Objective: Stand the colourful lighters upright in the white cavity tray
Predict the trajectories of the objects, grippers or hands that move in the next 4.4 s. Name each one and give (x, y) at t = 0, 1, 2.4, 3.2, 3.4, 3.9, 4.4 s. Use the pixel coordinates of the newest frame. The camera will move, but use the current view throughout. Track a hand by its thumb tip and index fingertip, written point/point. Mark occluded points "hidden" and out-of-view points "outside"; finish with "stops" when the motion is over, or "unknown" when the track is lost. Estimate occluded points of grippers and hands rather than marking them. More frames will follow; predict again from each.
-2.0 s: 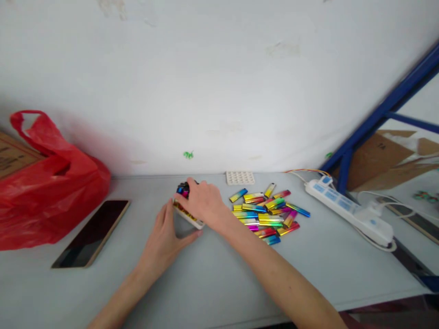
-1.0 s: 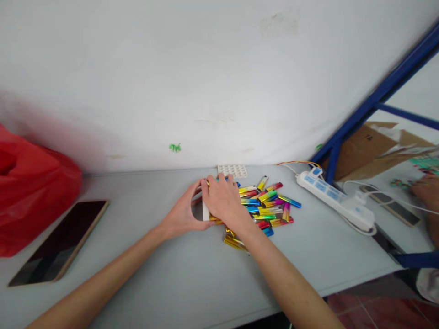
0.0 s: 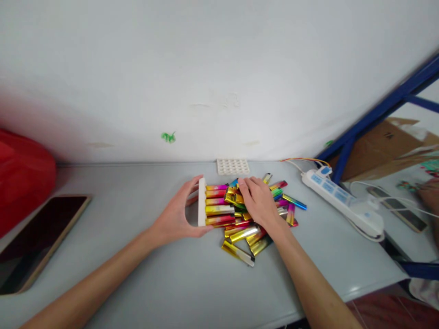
white cavity tray: (202, 202) (202, 202) (202, 202) (203, 204) (202, 203) (197, 208) (186, 209)
bunch of colourful lighters: (219, 203) (220, 203) (218, 206) (214, 210) (213, 210) (211, 216) (202, 221)
left hand: (213, 226)/(205, 178) (213, 226)/(206, 177) (213, 228)/(205, 178) (213, 231)/(205, 177) (213, 229)/(206, 176) (207, 238)/(205, 183) (191, 241)/(203, 194)
right hand: (239, 180)/(238, 192) (232, 189)/(231, 188) (225, 195)/(221, 196) (215, 202)/(209, 192) (213, 204)/(211, 198) (214, 205)/(208, 198) (206, 216)/(207, 212)

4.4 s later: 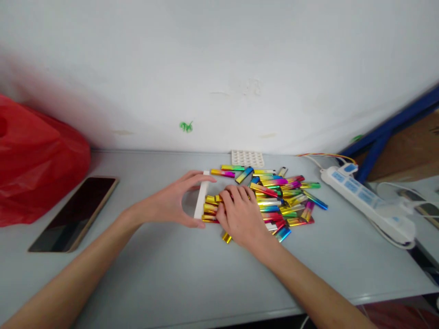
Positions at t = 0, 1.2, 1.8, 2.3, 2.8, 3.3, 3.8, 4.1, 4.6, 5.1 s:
white cavity tray: (202, 196) (175, 178) (183, 168) (216, 156) (217, 157) (219, 158) (214, 157) stops
white cavity tray: (248, 159) (248, 159) (248, 159) (248, 159) (248, 159) (247, 158) (252, 150) (175, 202) (170, 204) (201, 186)
left hand: (206, 225)/(218, 183) (184, 194)/(178, 167) (170, 177)/(177, 166) (210, 164)/(209, 160) (213, 165)/(212, 162) (210, 166)/(210, 161) (204, 164)/(204, 153) (170, 218)/(169, 187) (158, 221)/(157, 194) (193, 202)/(193, 177)
right hand: (220, 204)/(220, 201) (214, 213)/(213, 202) (226, 177)/(225, 166) (227, 182)/(224, 171) (243, 160)/(236, 156) (254, 166)/(254, 164) (256, 162)/(256, 161) (185, 219)/(187, 213) (242, 170)/(238, 162) (242, 175)/(241, 172)

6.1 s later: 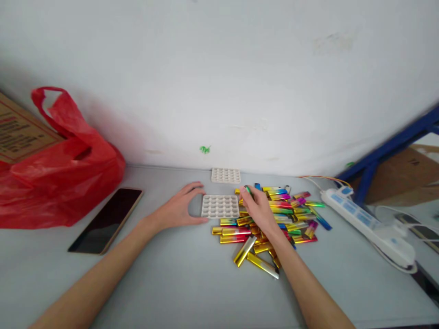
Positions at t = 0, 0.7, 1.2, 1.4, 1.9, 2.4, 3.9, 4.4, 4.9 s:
green and gold lighter: (248, 191) (243, 202) (237, 200) (229, 203) (206, 192) stops
green and gold lighter: hidden hidden hidden hidden hidden hidden (241, 193) (243, 202) (242, 203)
right hand: (240, 187)/(242, 201) (232, 197)/(238, 211) (232, 197)/(232, 204) (224, 199)/(231, 211) (199, 192)/(211, 197) (200, 195)/(210, 196) (234, 185)/(233, 197) (234, 197)/(242, 211) (232, 198)/(240, 212)

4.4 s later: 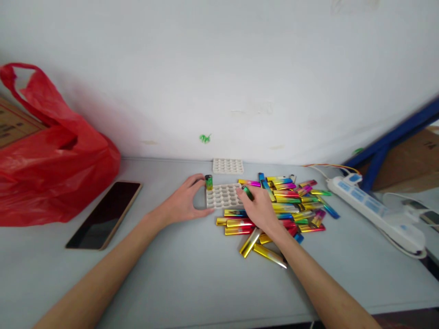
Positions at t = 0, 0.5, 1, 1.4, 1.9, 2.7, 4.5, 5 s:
green and gold lighter: (248, 192) (247, 193) (238, 188) (215, 185) (209, 185) stops
silver and gold lighter: (270, 255) (270, 255) (270, 255) (270, 255) (270, 255) (274, 254) hidden (220, 193)
right hand: (238, 188)/(247, 202) (236, 189)/(244, 203) (232, 190)/(237, 198) (213, 182)/(222, 191) (220, 194)/(223, 195) (282, 261)/(277, 253) unknown

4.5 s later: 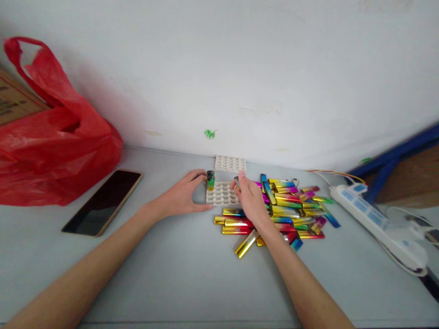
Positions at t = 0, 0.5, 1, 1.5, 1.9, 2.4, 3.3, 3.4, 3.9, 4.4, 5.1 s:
silver and gold lighter: hidden (220, 191) (211, 189) (211, 185) stops
blue and gold lighter: hidden hidden hidden (275, 192) (266, 181) (245, 184) (240, 192) (239, 192) (227, 187) (213, 192) (211, 191)

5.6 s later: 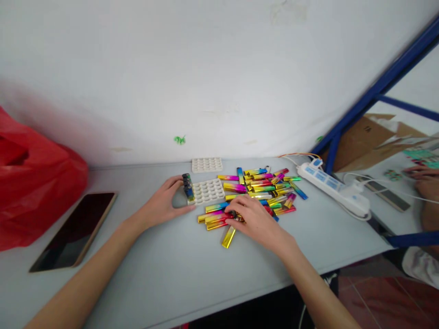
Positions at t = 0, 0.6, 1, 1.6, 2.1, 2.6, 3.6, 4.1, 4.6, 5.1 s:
red and gold lighter: (217, 224) (209, 205) (210, 179) (215, 190) (214, 191) (209, 189) (192, 201) (184, 202) stops
silver and gold lighter: (230, 235) (230, 235) (230, 235) (230, 235) (230, 235) (230, 235) (230, 235) (228, 236) (235, 220) (219, 167)
right hand: (225, 222)/(225, 216) (214, 204)/(216, 197) (213, 164)/(213, 166) (204, 187)/(218, 198) (203, 188)/(218, 199) (201, 188)/(210, 198) (190, 203)/(196, 199) (230, 217)/(227, 212) (233, 227)/(230, 219) (219, 171)/(221, 166)

